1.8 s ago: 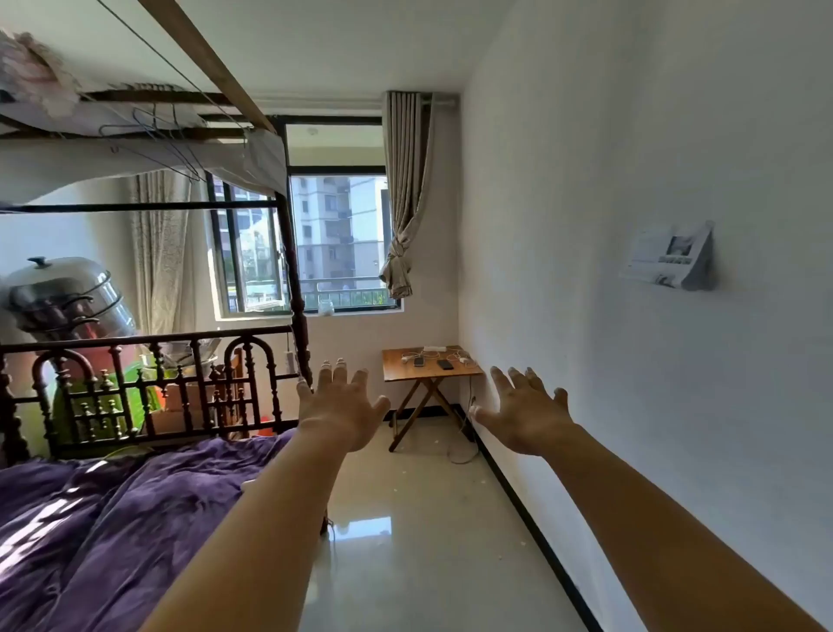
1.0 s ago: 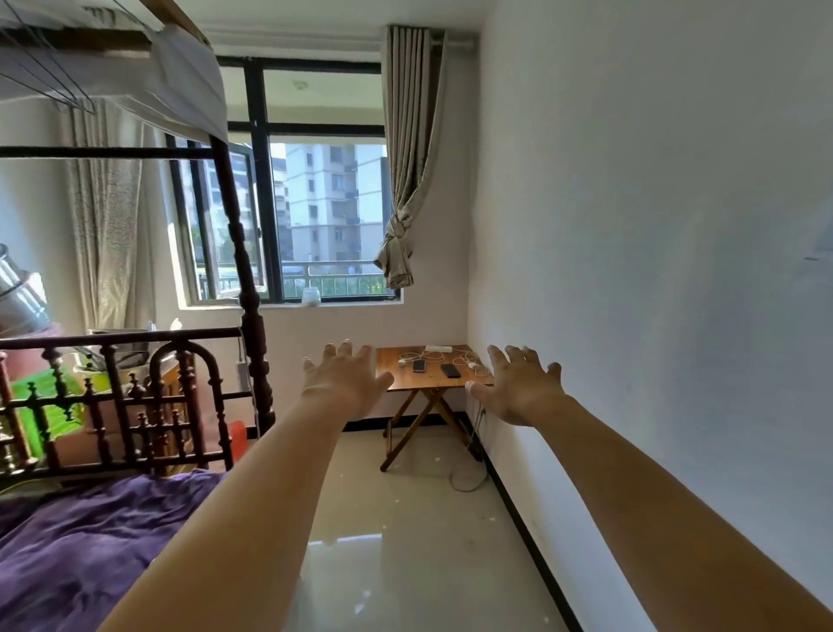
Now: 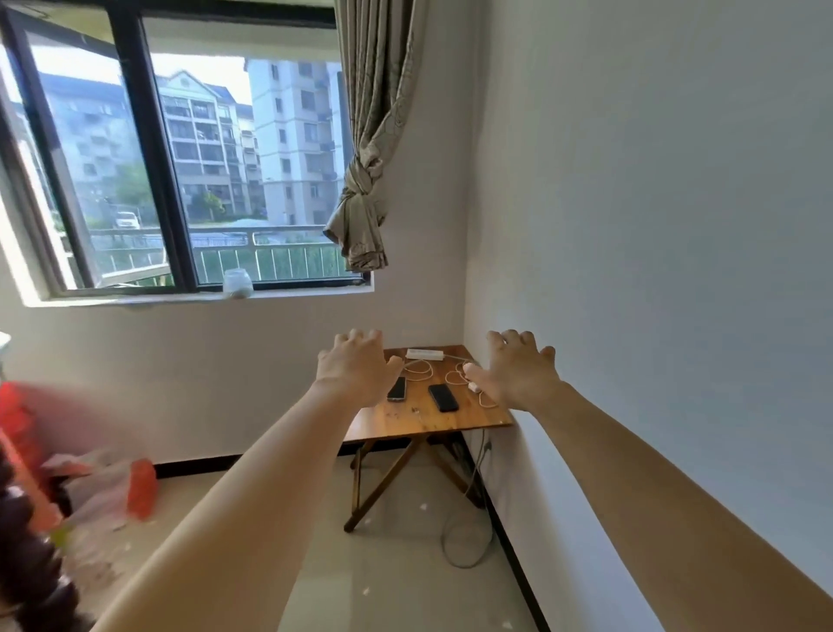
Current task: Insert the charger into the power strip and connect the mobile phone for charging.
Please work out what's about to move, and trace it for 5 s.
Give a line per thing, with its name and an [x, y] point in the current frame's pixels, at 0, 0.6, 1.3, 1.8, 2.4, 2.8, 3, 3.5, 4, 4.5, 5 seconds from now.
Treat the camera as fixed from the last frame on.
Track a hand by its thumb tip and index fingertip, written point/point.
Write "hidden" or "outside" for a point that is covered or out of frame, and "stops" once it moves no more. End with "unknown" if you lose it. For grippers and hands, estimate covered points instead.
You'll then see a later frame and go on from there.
small white charger with cable: [474, 387] [474, 387] [474, 387] [474, 387] [468, 389] [448, 361] [444, 353] [437, 345] [431, 339] stops
left hand: [394, 355]/[378, 335] [416, 293]/[408, 287] [430, 318]/[425, 316] [428, 362]/[427, 364] [428, 378]/[430, 378] [432, 364]/[433, 363] [441, 354]/[438, 350] [438, 348]/[434, 345] [432, 345]/[431, 344] [424, 351]/[422, 346] [423, 354]/[422, 345]
right hand: [468, 361]/[489, 331] [456, 305]/[470, 292] [456, 323]/[463, 320] [459, 363]/[468, 364] [463, 384]/[470, 381] [445, 354]/[447, 358] [442, 345]/[446, 351] [438, 337]/[439, 343] [432, 335]/[431, 336] [431, 340]/[431, 340] [428, 343]/[428, 341]

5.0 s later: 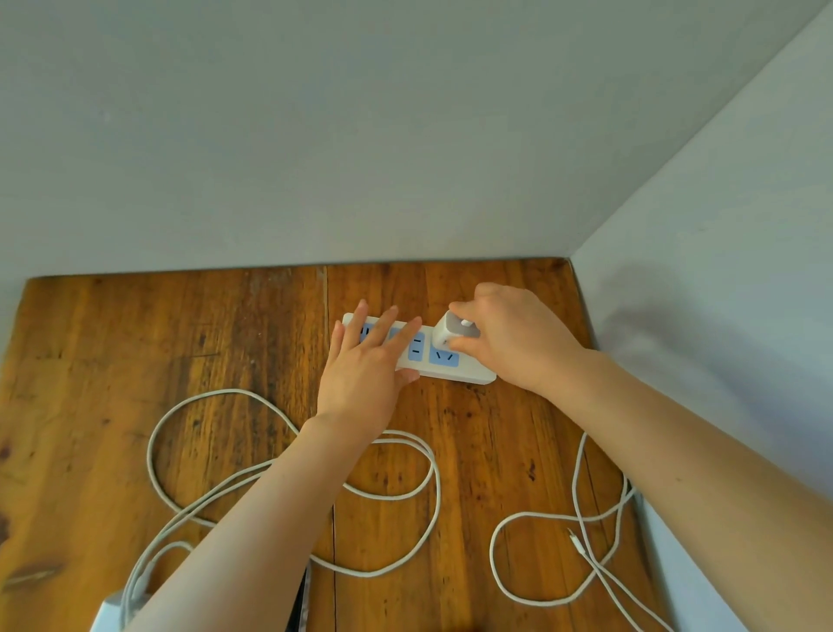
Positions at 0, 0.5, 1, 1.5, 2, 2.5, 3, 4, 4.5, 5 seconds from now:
left hand: [415, 361]/[417, 303] [413, 363]/[417, 305] [414, 361]/[416, 306] [427, 374]/[425, 331] outside/[577, 631] outside/[498, 614] outside outside outside outside
right hand: [444, 334]/[446, 299] [440, 345]/[450, 326] [429, 356]/[439, 324] [493, 361]/[502, 315] [614, 620]/[609, 592] outside outside outside outside outside

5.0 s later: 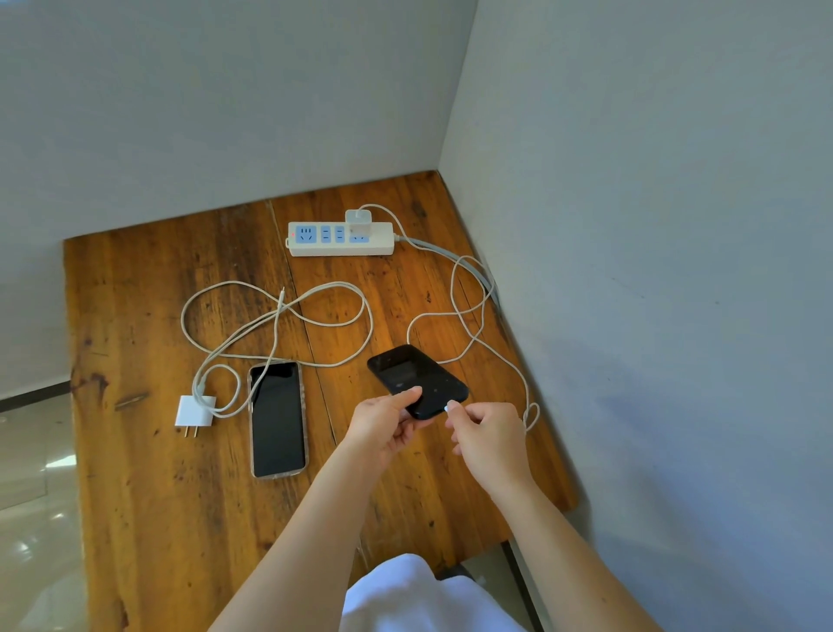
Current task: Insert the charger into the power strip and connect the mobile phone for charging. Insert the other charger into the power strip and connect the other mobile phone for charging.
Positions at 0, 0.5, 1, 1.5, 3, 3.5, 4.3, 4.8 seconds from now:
phone in black case: [418, 382] [424, 371] [432, 375] [431, 375] [426, 385] [427, 408] stops
left hand: [422, 391]/[416, 398] [421, 391]/[421, 387] [408, 408]/[424, 388] [408, 404]/[419, 386] [404, 413]/[414, 393] [414, 431]/[415, 421] [354, 407]/[351, 399] [156, 440]/[144, 417]
right hand: [451, 400]/[444, 427] [474, 380]/[455, 386] [466, 400]/[451, 381] [464, 401]/[452, 382] [456, 407]/[449, 389] [460, 423]/[455, 403] [409, 391]/[402, 380] [202, 425]/[186, 401]

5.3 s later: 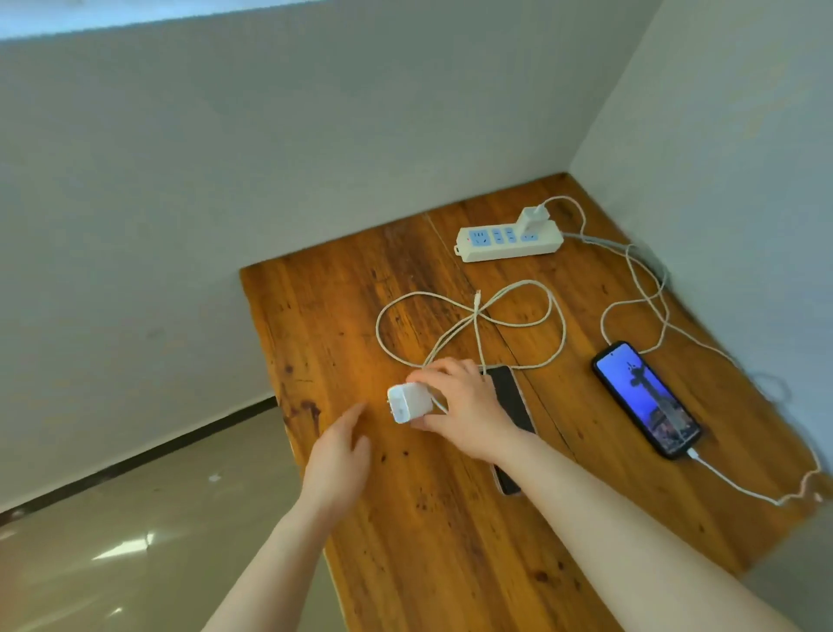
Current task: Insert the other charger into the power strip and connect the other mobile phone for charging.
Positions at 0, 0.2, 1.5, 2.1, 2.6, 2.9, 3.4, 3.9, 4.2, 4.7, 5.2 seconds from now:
large white charger with cable: [410, 401] [476, 274] [498, 242] [485, 227] [480, 214] [476, 217] [476, 216] [473, 216] [477, 217] [483, 225] [483, 225]
left hand: [359, 431]/[361, 392] [423, 386]/[422, 315] [457, 250]/[456, 219] [472, 254]/[468, 225] [471, 254]/[468, 227] [470, 253]/[466, 226] [470, 253]/[466, 227] [470, 253]/[467, 229] [471, 252]/[470, 230] [422, 269]/[429, 264] [426, 336]/[427, 345]
right hand: [412, 416]/[408, 372] [465, 284]/[443, 290] [492, 245]/[516, 227] [484, 225]/[499, 225] [473, 220]/[492, 208] [477, 211]/[481, 205] [474, 215]/[482, 209] [464, 218]/[482, 212] [461, 215]/[478, 213] [449, 291]/[462, 267] [489, 337]/[490, 329]

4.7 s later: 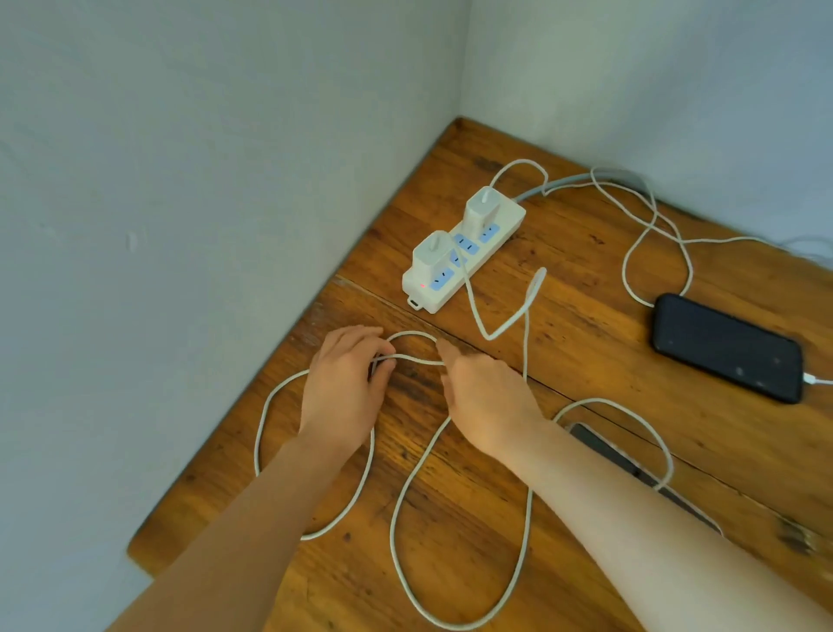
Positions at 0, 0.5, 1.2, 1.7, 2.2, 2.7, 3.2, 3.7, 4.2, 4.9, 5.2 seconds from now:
phone in clear case: [638, 480] [638, 480] [607, 506] [581, 587] [577, 553] [612, 553] [617, 543] [623, 568] [682, 568] stops
left hand: [388, 359]/[390, 343] [480, 485]/[486, 490] [649, 552]/[650, 568] outside outside outside outside outside outside outside outside
right hand: [445, 371]/[439, 325] [557, 424]/[555, 414] [715, 521]/[701, 515] outside outside outside outside outside outside outside outside

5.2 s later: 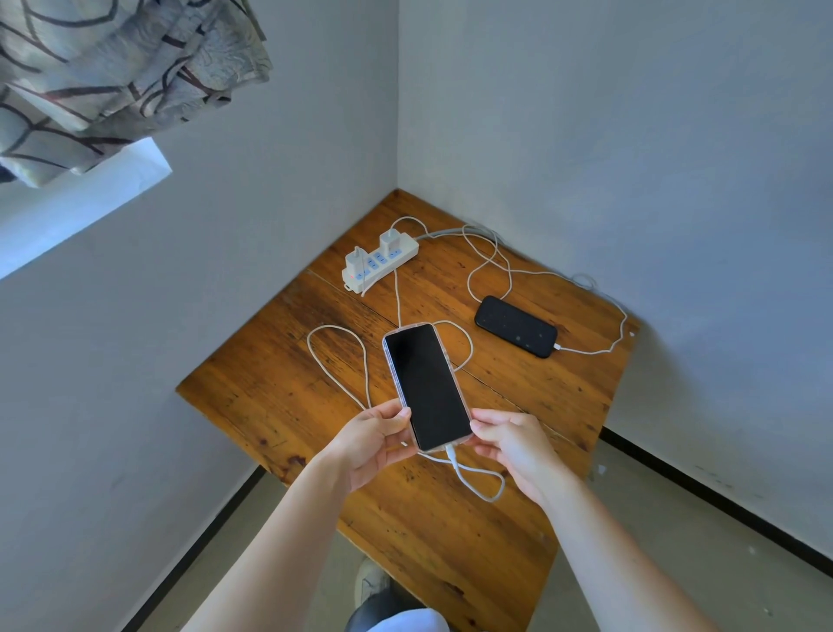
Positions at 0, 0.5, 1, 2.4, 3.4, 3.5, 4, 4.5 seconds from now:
phone in clear case: [428, 387] [427, 387] [428, 385] [431, 383] [437, 405] [439, 405] [446, 400] [446, 395]
left hand: [410, 416]/[422, 405] [408, 416]/[423, 404] [408, 414]/[422, 404] [412, 411]/[427, 396] [423, 424]/[423, 411] [427, 425]/[426, 412] [437, 420]/[429, 419] [418, 431]/[417, 418]
right hand: [472, 424]/[463, 410] [472, 427]/[466, 411] [471, 427]/[465, 410] [476, 428]/[468, 410] [478, 444]/[469, 429] [480, 443]/[471, 429] [489, 427]/[480, 416] [485, 407]/[484, 403]

